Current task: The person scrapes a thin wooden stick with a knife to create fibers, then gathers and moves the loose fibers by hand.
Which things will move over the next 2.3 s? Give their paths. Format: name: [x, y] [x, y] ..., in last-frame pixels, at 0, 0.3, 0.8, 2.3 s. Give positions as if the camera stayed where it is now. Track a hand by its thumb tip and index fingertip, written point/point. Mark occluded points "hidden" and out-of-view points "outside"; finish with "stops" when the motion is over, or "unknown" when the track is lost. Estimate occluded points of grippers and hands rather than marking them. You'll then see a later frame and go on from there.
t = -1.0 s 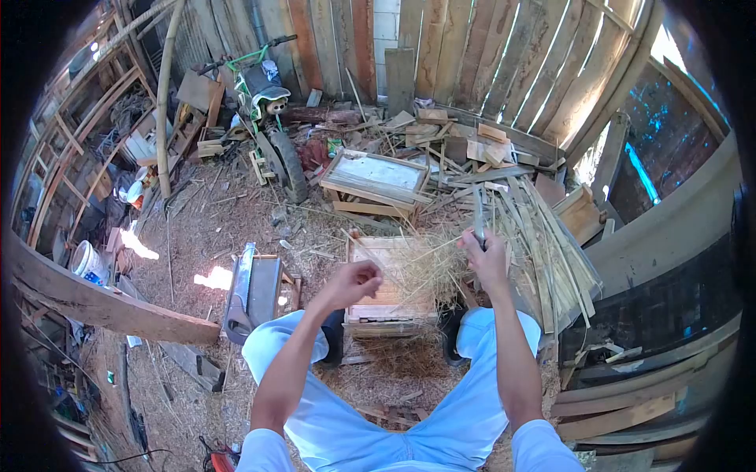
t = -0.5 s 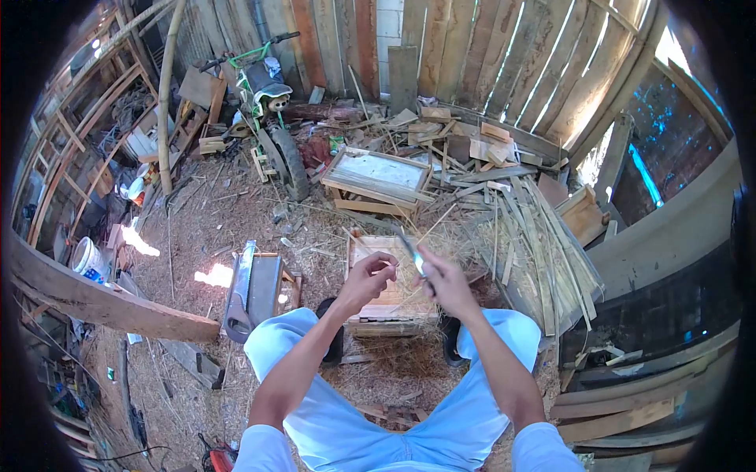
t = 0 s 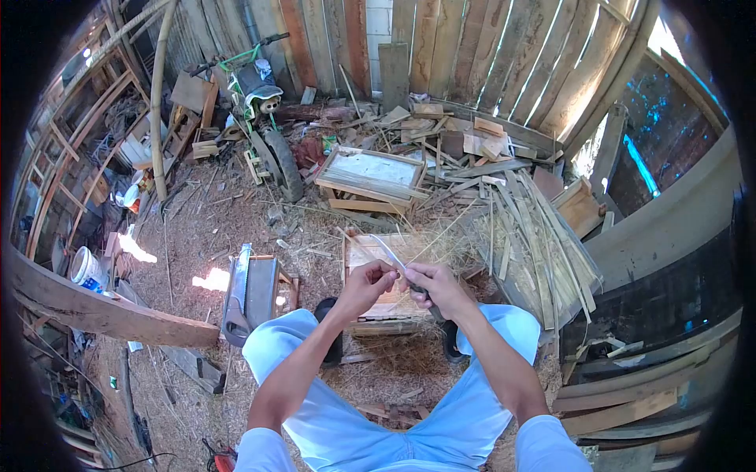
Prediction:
knife with dark handle: [408, 276] [447, 255] [422, 271] [470, 243]
left hand: [396, 271]/[398, 274] [393, 271]/[392, 274] [398, 276]/[399, 275] [379, 276]/[378, 275]
right hand: [410, 270]/[404, 278] [450, 241]/[436, 234] [425, 265]/[407, 261] [473, 234]/[458, 230]

